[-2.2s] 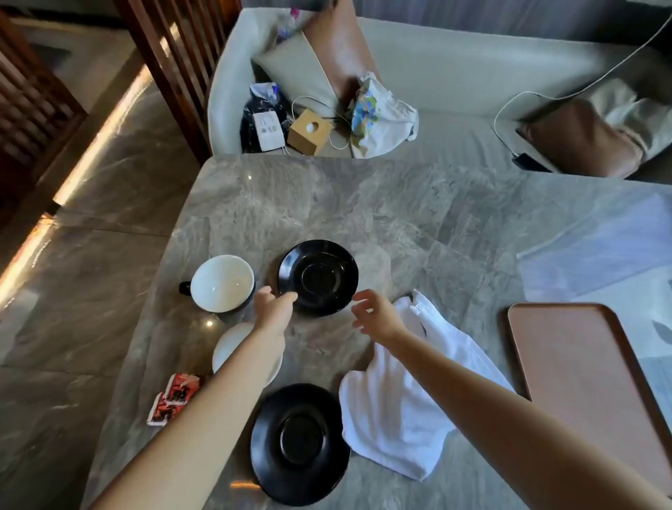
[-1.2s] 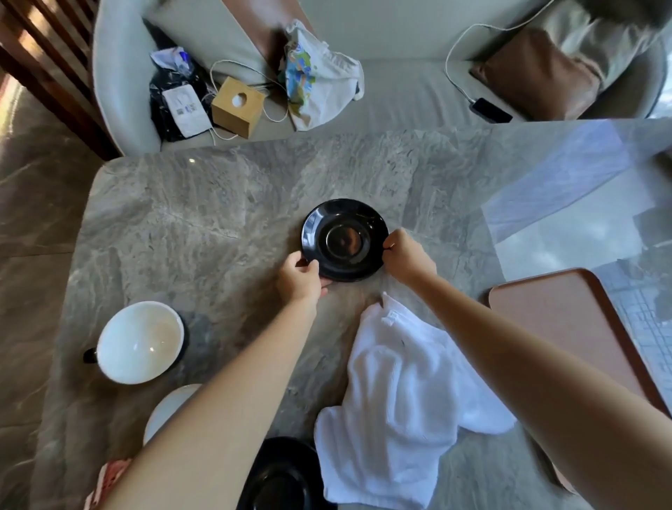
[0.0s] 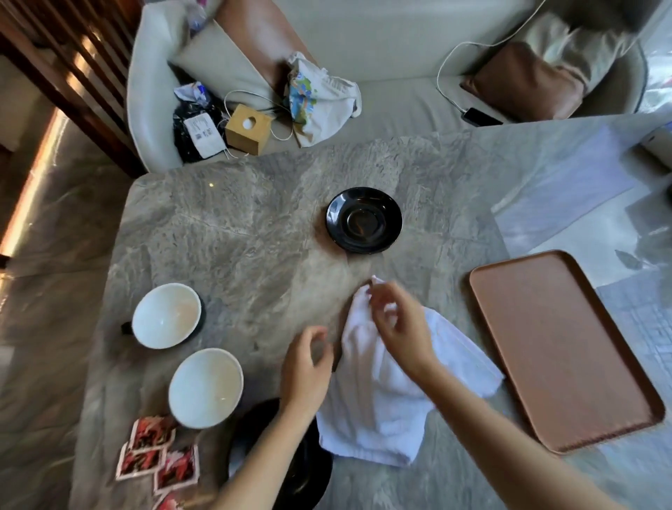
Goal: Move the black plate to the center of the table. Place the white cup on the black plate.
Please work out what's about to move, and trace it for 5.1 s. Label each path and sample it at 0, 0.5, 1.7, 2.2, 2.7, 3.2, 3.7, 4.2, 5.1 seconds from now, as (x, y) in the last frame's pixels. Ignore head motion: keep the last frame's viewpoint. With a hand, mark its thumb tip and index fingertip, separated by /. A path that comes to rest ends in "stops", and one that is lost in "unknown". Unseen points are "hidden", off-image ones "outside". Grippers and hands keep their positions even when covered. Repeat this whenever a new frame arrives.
larger matte black saucer: (297, 468) (285, 446) (405, 482) (408, 483) (414, 480) stops
brown cup with white interior: (206, 388) (206, 388) (206, 388) (206, 388) (206, 388) (206, 388) (213, 382) (261, 358) (367, 213)
left hand: (330, 346)/(329, 335) (260, 457)/(240, 421) (360, 507)/(358, 455) (360, 503)/(362, 445) (318, 498)/(305, 469) (180, 430)/(162, 414) (179, 408)/(178, 395) (221, 383)/(220, 386) (341, 223)/(329, 218)
right hand: (375, 305)/(368, 300) (335, 488)/(342, 508) (463, 495)/(461, 476) (464, 491)/(460, 475) (407, 456)/(405, 462) (258, 406)/(262, 373) (235, 383)/(234, 354) (292, 360)/(282, 335) (388, 221)/(383, 203)

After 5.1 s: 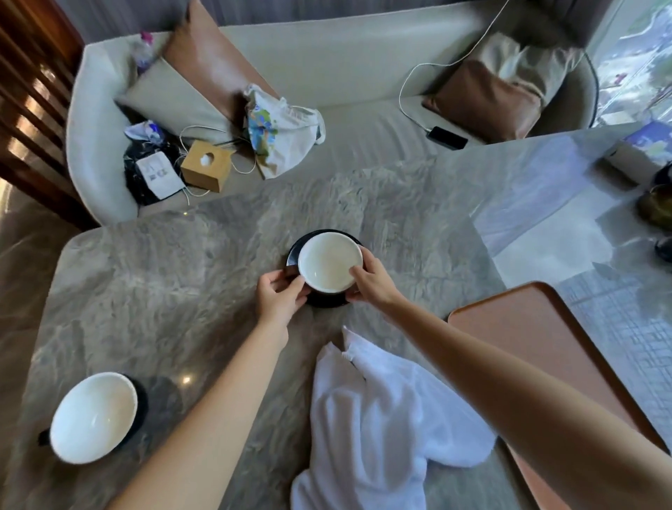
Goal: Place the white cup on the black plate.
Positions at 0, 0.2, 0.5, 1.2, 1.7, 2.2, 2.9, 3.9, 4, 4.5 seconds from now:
black cup with white interior: (94, 417) (94, 417) (94, 417) (94, 417) (94, 417) (102, 412) (151, 475) outside outside outside
left hand: (301, 277)/(287, 271) (301, 273)/(288, 268) (301, 269)/(287, 265) (233, 418)/(226, 408) (52, 459)/(63, 456) (57, 427)/(65, 419) (96, 496)/(100, 490) outside outside outside
right hand: (353, 269)/(347, 247) (352, 267)/(347, 247) (345, 255)/(344, 241) (308, 359)/(311, 336) (164, 424)/(159, 412) (133, 413)/(140, 388) (195, 468)/(196, 438) outside outside outside

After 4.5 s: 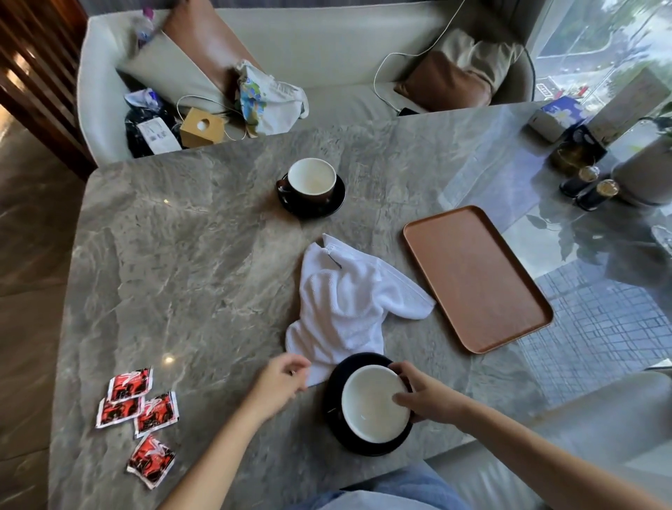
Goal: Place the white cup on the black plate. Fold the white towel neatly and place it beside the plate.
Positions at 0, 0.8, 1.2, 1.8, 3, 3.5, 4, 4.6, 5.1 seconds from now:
white towel: (342, 305) (319, 309) (285, 272) (205, 284) (216, 337) (229, 321) stops
left hand: (309, 370)/(311, 366) (323, 272)/(333, 272) (245, 204)/(261, 208) (44, 244)/(68, 249) (121, 373)/(143, 377) (143, 308)/(148, 305) (223, 323)/(211, 298) (198, 324)/(175, 305) (199, 323)/(181, 304)
right hand: (394, 395)/(384, 370) (323, 287)/(300, 249) (327, 261)/(332, 268) (271, 256)/(289, 247) (295, 303)/(291, 312) (273, 252)/(273, 265) (219, 318)/(203, 296) (252, 303)/(246, 273) (253, 305)/(243, 272)

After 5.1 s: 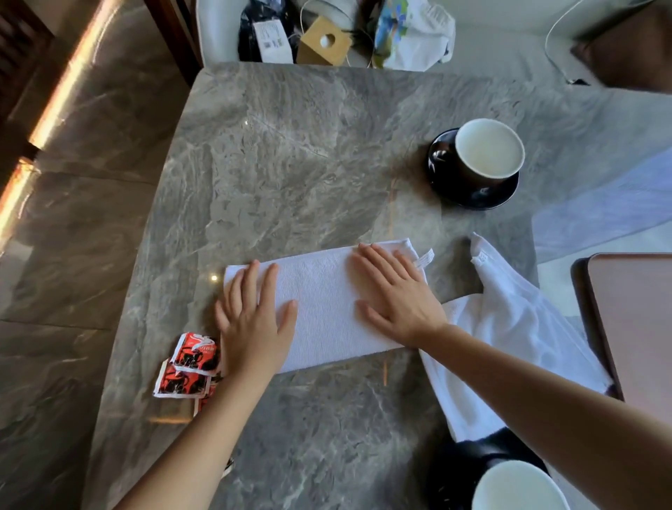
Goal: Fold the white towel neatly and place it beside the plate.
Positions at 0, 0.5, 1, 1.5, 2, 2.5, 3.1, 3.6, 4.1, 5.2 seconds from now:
white towel: (323, 305) (329, 272) (307, 267) (299, 281) (332, 394) (326, 384) (327, 382) (324, 378) (326, 376) (326, 369)
left hand: (292, 302)/(273, 269) (275, 346)/(274, 304) (265, 375)/(280, 338) (283, 346)/(280, 342) (281, 389)/(290, 394) (272, 360)/(270, 382) (265, 389)/(251, 358) (334, 391)/(309, 344) (341, 406)/(296, 350) (303, 461)/(297, 425)
right hand: (360, 300)/(358, 253) (326, 251)/(313, 229) (348, 365)/(351, 340) (364, 346)/(359, 330) (377, 360)/(376, 374) (361, 333)/(363, 339) (376, 340)/(379, 309) (322, 402)/(317, 342) (338, 402)/(338, 327) (386, 412)/(387, 395)

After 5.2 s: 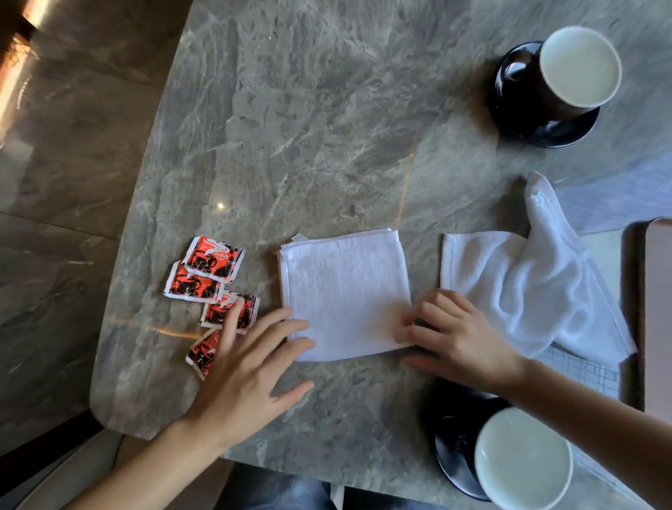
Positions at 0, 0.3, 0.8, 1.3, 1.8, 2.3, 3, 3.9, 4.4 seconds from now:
white towel: (344, 295) (344, 294) (351, 279) (375, 288) (376, 290) (380, 281) (380, 282) (389, 297) (464, 280)
left hand: (312, 378)/(309, 345) (311, 363)/(312, 328) (326, 340)/(321, 315) (357, 321)/(345, 335) (351, 317)/(349, 363) (439, 328)/(434, 345) (368, 382)/(391, 322) (377, 291)/(349, 254) (451, 278)/(450, 256)
right hand: (400, 345)/(403, 330) (408, 332)/(406, 322) (415, 271)/(409, 254) (411, 224)/(403, 219) (400, 225)/(394, 221) (397, 227)/(396, 223) (394, 227)/(388, 223) (414, 298)/(417, 296) (477, 271)/(464, 252)

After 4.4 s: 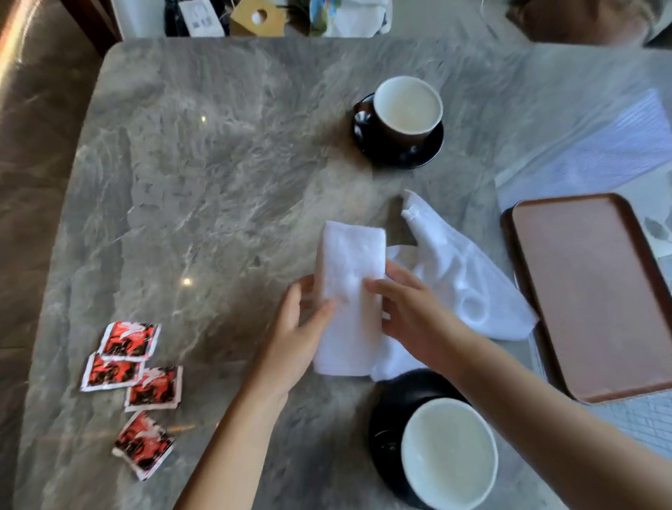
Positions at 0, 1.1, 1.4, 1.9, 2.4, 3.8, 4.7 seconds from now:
white towel: (350, 298) (479, 132) (474, 123) (465, 130) stops
white towel: (462, 284) (462, 284) (462, 284) (462, 284) (421, 303) (195, 199) (272, 282)
left hand: (336, 299)/(335, 279) (492, 146)/(458, 128) (491, 170)/(473, 131) (480, 185)/(461, 139) (433, 230)/(418, 197) outside/(16, 248) (160, 260)/(171, 268)
right hand: (364, 286)/(351, 273) (485, 127)/(495, 105) (479, 126)/(474, 108) (465, 135)/(462, 112) (452, 263)/(448, 216) (346, 165)/(329, 175) (355, 220)/(368, 234)

